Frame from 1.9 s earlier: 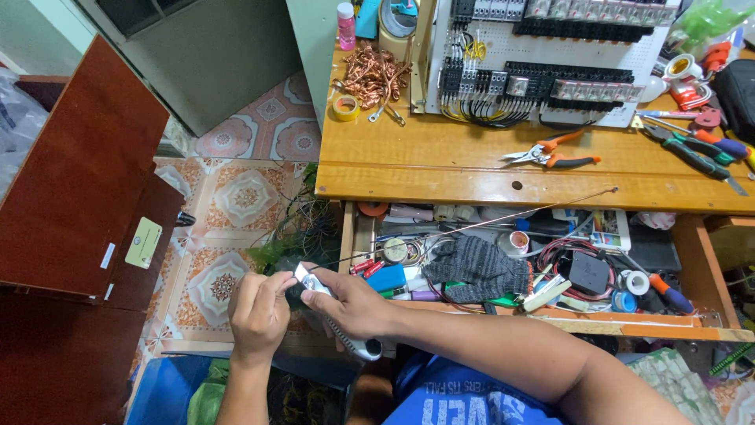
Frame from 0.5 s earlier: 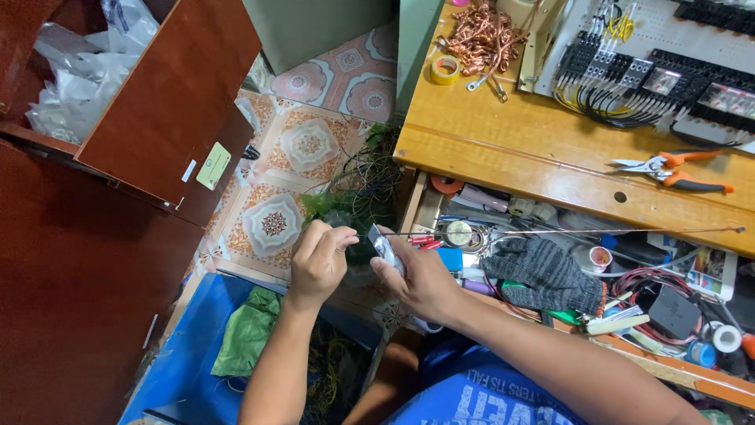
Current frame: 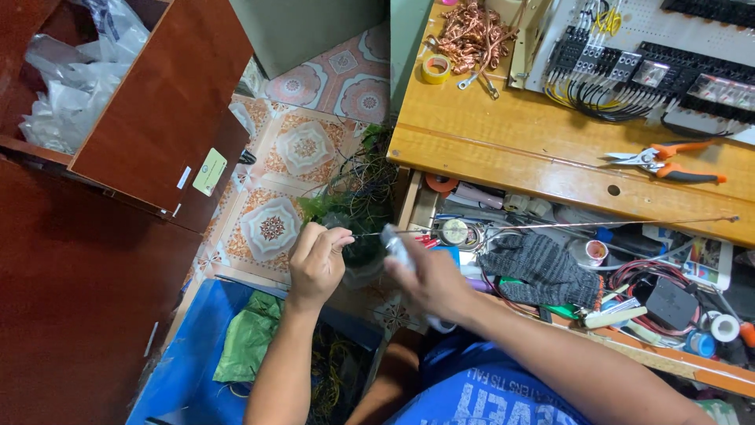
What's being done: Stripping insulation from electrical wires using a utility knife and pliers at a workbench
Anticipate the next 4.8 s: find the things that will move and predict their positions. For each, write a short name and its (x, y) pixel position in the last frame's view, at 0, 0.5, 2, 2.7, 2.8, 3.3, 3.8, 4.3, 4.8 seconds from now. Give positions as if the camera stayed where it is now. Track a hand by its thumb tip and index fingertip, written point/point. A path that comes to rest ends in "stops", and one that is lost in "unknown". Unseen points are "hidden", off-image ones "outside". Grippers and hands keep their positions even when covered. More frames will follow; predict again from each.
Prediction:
silver utility knife: (403, 260) (397, 266) (603, 229) (649, 250) (659, 247) (686, 229) (623, 240) (614, 241) (602, 232)
long partly stripped black copper wire: (543, 227) (545, 226) (665, 225) (699, 238) (708, 239) (620, 234) (573, 232) (568, 229) (546, 211)
left hand: (351, 229)/(351, 233) (352, 227)/(350, 230) (367, 229)/(367, 228) (479, 223)/(485, 209) (488, 220)/(482, 214) (594, 231)/(593, 237) (548, 194)/(544, 193) (528, 154)/(521, 158) (451, 91)/(450, 97)
right hand: (386, 269)/(389, 245) (380, 275)/(379, 242) (569, 236)/(589, 236) (603, 258)/(624, 260) (611, 257)/(634, 259) (636, 241)/(662, 241) (589, 250)/(608, 247) (573, 249)/(592, 250) (562, 243)/(571, 234)

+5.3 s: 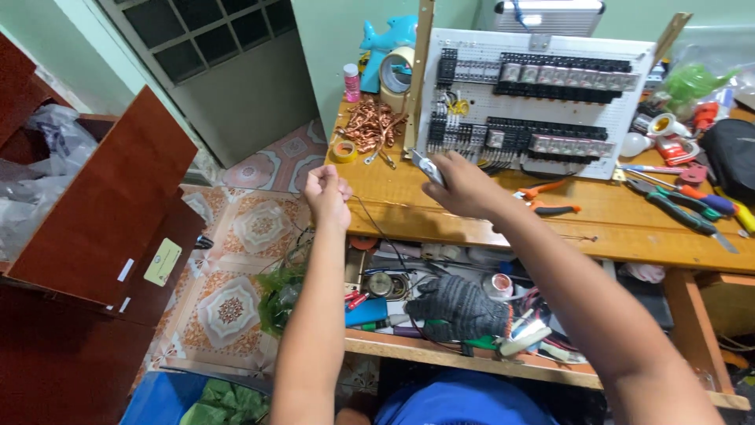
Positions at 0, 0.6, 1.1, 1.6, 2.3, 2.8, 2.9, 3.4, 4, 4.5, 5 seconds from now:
silver utility knife: (429, 170) (409, 172) stops
long partly stripped black copper wire: (383, 234) (385, 237) (437, 225) (439, 220) (441, 212) (446, 215) (446, 215) (438, 209) stops
left hand: (329, 165)/(330, 169) (332, 164)/(333, 168) (320, 167)/(320, 169) (286, 157)/(285, 156) (266, 157)/(265, 157) (240, 157)/(240, 159) (236, 157)/(236, 159) (176, 208)/(175, 205) (323, 174)/(324, 174) (296, 178)/(303, 188) (279, 190)/(290, 192)
right hand: (427, 189)/(428, 168) (371, 190)/(369, 179) (377, 224)/(376, 221) (375, 219)/(374, 213) (338, 195)/(343, 192) (332, 200)/(335, 200) (333, 200)/(336, 200) (330, 195)/(332, 192) (335, 191)/(332, 186) (319, 193)/(321, 192) (318, 200)/(323, 199)

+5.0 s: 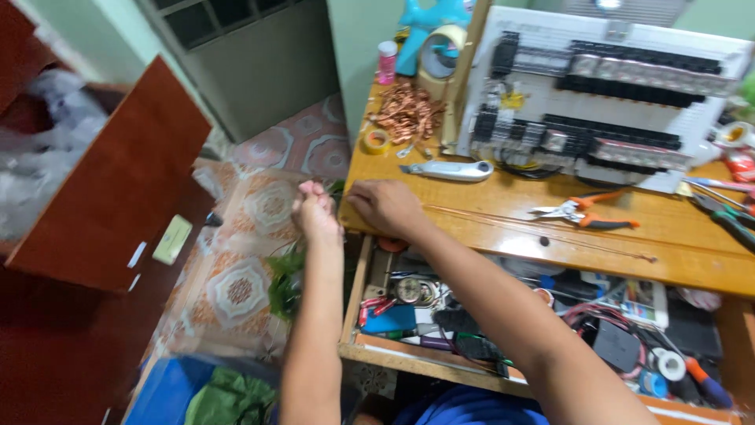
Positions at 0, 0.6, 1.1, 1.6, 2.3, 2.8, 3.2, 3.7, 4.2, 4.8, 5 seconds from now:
left hand: (303, 181)/(315, 184) (323, 176)/(333, 167) (340, 171)/(345, 170) (286, 170)/(295, 183) (341, 186)/(342, 178) (345, 186)/(344, 177) (340, 180)/(336, 182) (352, 183)/(346, 175) (349, 186)/(347, 176) (343, 194)/(337, 185) (341, 194)/(335, 185)
right hand: (352, 200)/(356, 199) (347, 185)/(353, 183) (351, 185)/(354, 180) (350, 189)/(357, 188) (350, 186)/(353, 184) (351, 185)/(356, 184) (352, 188)/(360, 187) (353, 186)/(361, 186) (352, 189)/(359, 186) (349, 189)/(349, 188) (348, 189)/(351, 185)

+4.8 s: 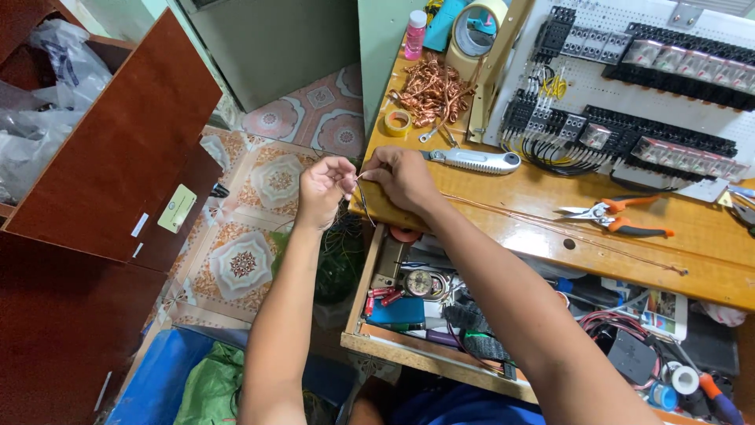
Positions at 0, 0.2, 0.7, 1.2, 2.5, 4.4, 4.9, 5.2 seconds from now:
long partly stripped black copper wire: (507, 213) (509, 213) (514, 214) (578, 221) (656, 278) (652, 262) (651, 258) (641, 255)
left hand: (357, 177)/(351, 167) (356, 177)/(349, 167) (369, 175)/(364, 166) (555, 223)/(577, 202) (645, 277)/(645, 272) (647, 271)/(645, 265) (646, 262)/(644, 254) (650, 259)/(650, 251)
right hand: (364, 173)/(365, 172) (364, 172)/(367, 169) (375, 162)/(378, 159) (552, 231)/(553, 229) (679, 272)/(680, 262) outside (733, 261)/(726, 228) (658, 240)/(649, 249)

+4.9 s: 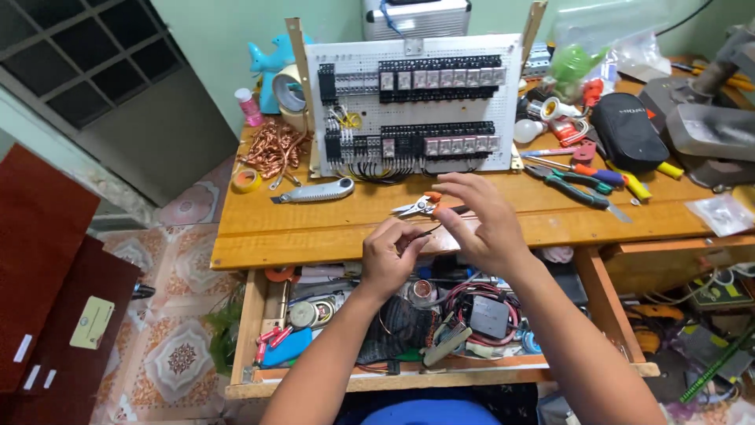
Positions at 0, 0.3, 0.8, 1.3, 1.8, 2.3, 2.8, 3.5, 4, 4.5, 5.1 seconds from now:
long partly stripped black copper wire: (429, 231) (424, 232) (441, 234) (436, 235) (436, 237) (437, 237) (434, 228) (436, 225) (439, 227) (424, 242) (425, 247)
right hand: (440, 217)/(432, 194) (434, 216)/(436, 224) (454, 219)/(459, 196) (460, 212)/(460, 195) (465, 212)/(464, 195) (465, 211)/(462, 196) (457, 219)/(451, 208) (435, 232)/(433, 230) (437, 232)/(438, 236) (427, 247)/(429, 245) (428, 246)/(427, 247)

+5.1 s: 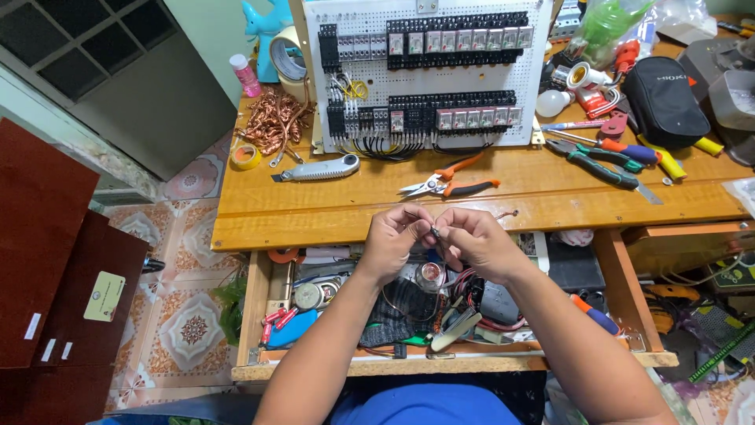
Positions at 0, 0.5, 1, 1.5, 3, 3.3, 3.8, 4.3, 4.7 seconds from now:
long partly stripped black copper wire: (434, 233) (440, 231) (440, 234) (439, 234) (432, 218) (437, 218) (429, 214) (548, 221) (610, 282)
left hand: (432, 219)/(431, 220) (440, 224)/(435, 219) (443, 230)/(441, 233) (436, 227)/(435, 229) (428, 211)/(431, 213) (441, 220)/(432, 207) (440, 218)/(428, 211) (545, 220)/(548, 215) (621, 295)/(626, 279)
right hand: (437, 231)/(437, 232) (444, 232)/(437, 229) (443, 233)/(442, 242) (443, 228)/(436, 238) (438, 209)/(436, 216) (439, 207)/(438, 210) (432, 215)/(428, 224) (558, 217)/(547, 224) (627, 282)/(617, 287)

